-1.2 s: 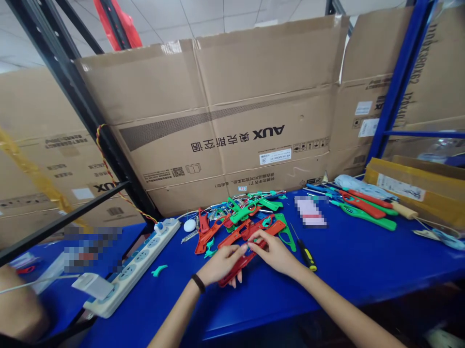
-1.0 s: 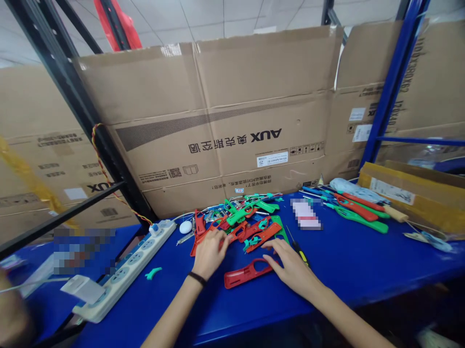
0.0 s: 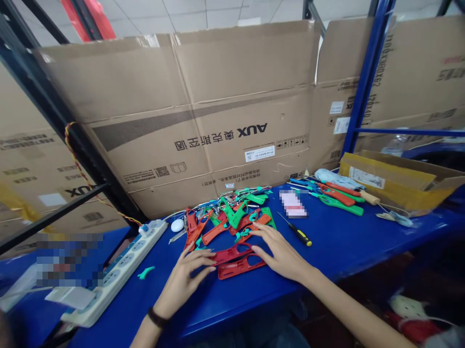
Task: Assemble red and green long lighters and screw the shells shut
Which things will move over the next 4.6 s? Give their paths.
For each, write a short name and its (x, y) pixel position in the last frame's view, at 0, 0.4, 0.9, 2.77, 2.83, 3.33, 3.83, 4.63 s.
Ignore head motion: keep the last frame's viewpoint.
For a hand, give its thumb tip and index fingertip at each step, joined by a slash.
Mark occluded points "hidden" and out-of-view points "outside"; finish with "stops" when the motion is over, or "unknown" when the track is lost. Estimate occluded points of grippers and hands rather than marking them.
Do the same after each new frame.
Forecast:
red lighter shell half: (240, 267) (240, 269) (245, 253) (249, 263) (248, 263) (248, 264) (244, 270) (254, 271)
red lighter shell half: (231, 254) (233, 250) (185, 261) stops
red lighter shell half: hidden hidden hidden (218, 216) (217, 215) (181, 199) (201, 218) (239, 253)
left hand: (213, 269)/(218, 267) (214, 259)/(221, 260) (169, 271)/(170, 272) (217, 211)/(214, 208) (215, 211)/(211, 208) (177, 203)/(179, 202) unknown
right hand: (256, 248)/(251, 235) (254, 256)/(247, 251) (261, 259)/(252, 258) (263, 265)/(255, 264) (263, 264)/(255, 264) (263, 264)/(254, 264) (265, 267)/(252, 266) (268, 244)/(269, 255)

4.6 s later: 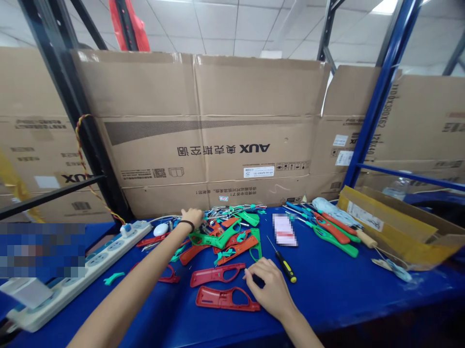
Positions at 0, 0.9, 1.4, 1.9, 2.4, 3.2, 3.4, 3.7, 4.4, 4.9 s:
red lighter shell half: (227, 300) (227, 300) (227, 300) (230, 299) (221, 300) (211, 300) (214, 305) (217, 306) stops
metal lighter nozzle with wires: hidden (241, 230) (230, 251) (255, 286) (259, 291) (249, 283) (251, 284) stops
left hand: (208, 214)/(205, 209) (226, 245)/(227, 241) (228, 248)/(224, 259) (206, 306)/(216, 297) (200, 337)/(212, 308) (192, 327)/(201, 310) (193, 319)/(202, 303) (200, 316)/(209, 294) (200, 317)/(211, 293) (200, 318)/(216, 297)
right hand: (248, 270)/(247, 283) (237, 228)/(234, 229) (235, 250)/(239, 230) (247, 283)/(241, 277) (248, 288)/(245, 291) (236, 293)/(233, 296) (238, 292)/(235, 294) (239, 295)/(235, 297) (239, 290)/(239, 295) (239, 291)/(240, 293)

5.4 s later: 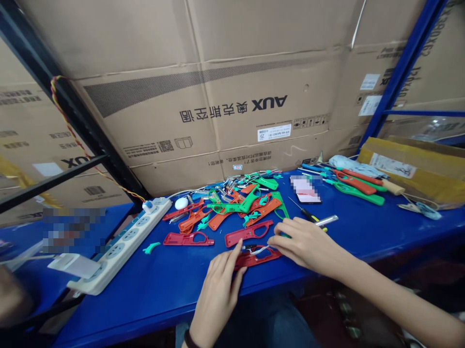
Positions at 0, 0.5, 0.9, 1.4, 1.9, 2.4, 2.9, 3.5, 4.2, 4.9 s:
red lighter shell half: (255, 256) (254, 257) (254, 257) (253, 257) (250, 256) (250, 256) (250, 257) (250, 256) (249, 255) (246, 251)
metal lighter nozzle with wires: (288, 238) (287, 239) (286, 240) (287, 255) (280, 246) (281, 246) (281, 248) (280, 247) stops
left hand: (243, 268)/(245, 242) (242, 269)/(249, 245) (243, 268)/(253, 252) (241, 270)/(251, 253) (242, 268)/(247, 252) (243, 269)/(247, 252) (247, 267)/(253, 258) (248, 262)/(253, 262) (247, 266)/(252, 262) (239, 264)/(249, 258)
right hand: (273, 243)/(272, 245) (273, 245)/(272, 247) (274, 249)/(272, 250) (273, 256)/(269, 255) (267, 251)/(266, 252) (267, 255)/(264, 255) (267, 256)/(264, 257) (266, 254)/(265, 255) (265, 254)/(265, 254) (278, 250)/(274, 241)

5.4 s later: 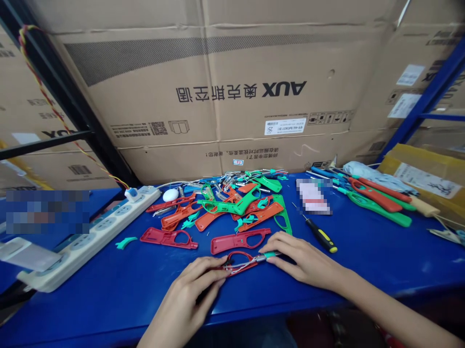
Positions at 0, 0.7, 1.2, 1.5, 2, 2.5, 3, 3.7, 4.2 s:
red lighter shell half: (168, 239) (168, 239) (168, 239) (168, 239) (168, 239) (168, 239) (168, 239) (169, 242) (176, 224)
left hand: (221, 282)/(233, 275) (221, 286)/(234, 278) (220, 282)/(234, 275) (220, 280)/(233, 273) (221, 281)/(234, 275) (221, 274)/(232, 269) (196, 224)/(198, 225) (172, 270)/(176, 246) (178, 237)/(180, 227)
right hand: (271, 262)/(260, 255) (269, 261)/(260, 263) (270, 265)/(258, 261) (259, 256)/(250, 252) (230, 279)/(231, 270) (235, 270)/(231, 267) (235, 270)/(225, 267) (233, 269)/(226, 267) (231, 272)/(229, 269)

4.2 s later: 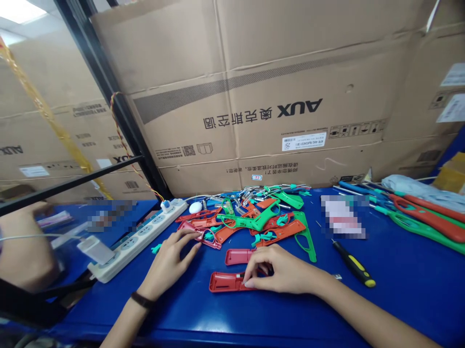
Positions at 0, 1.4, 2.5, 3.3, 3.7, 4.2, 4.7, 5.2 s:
red lighter shell half: (199, 235) (196, 253) stops
clear lighter fuel tank: hidden hidden hidden hidden hidden hidden (173, 214) (220, 260)
left hand: (200, 247)/(202, 238) (194, 219)/(191, 213) (198, 222)/(193, 215) (183, 226)/(187, 221) (180, 227)/(183, 221) (186, 227)/(184, 230) (178, 214)/(177, 219) (223, 273)/(224, 257)
right hand: (248, 289)/(245, 286) (248, 285)/(246, 283) (254, 280)/(248, 277) (254, 282)/(241, 279) (249, 286)/(243, 283) (248, 284)/(243, 282) (248, 282)/(243, 280) (245, 275)/(246, 274)

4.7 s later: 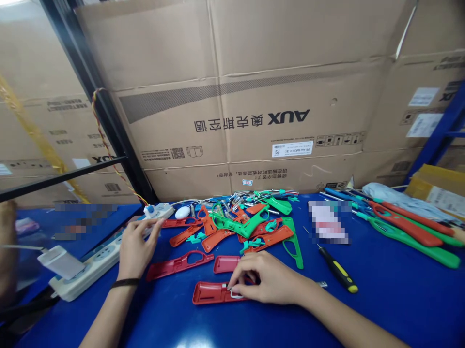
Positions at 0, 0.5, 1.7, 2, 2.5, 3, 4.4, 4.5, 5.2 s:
red lighter shell half: (227, 292) (229, 290) (230, 287) (229, 288) (232, 283) (230, 288) (227, 290) (228, 291) (232, 296)
clear lighter fuel tank: (157, 219) (206, 270) (212, 284) (212, 284) (217, 284) (215, 289) (211, 292) (211, 289) (216, 296)
left hand: (162, 220)/(161, 224) (209, 284)/(210, 266) (216, 294)/(218, 282) (216, 294)/(219, 282) (219, 302)/(220, 285) (216, 301)/(221, 286) (210, 302)/(217, 288) (209, 300)/(215, 285) (217, 303)/(226, 290)
right hand: (235, 293)/(230, 290) (232, 285)/(233, 284) (234, 280)/(234, 279) (235, 280)/(234, 281) (233, 282)/(234, 280) (233, 291)/(232, 286) (236, 288)/(237, 287) stops

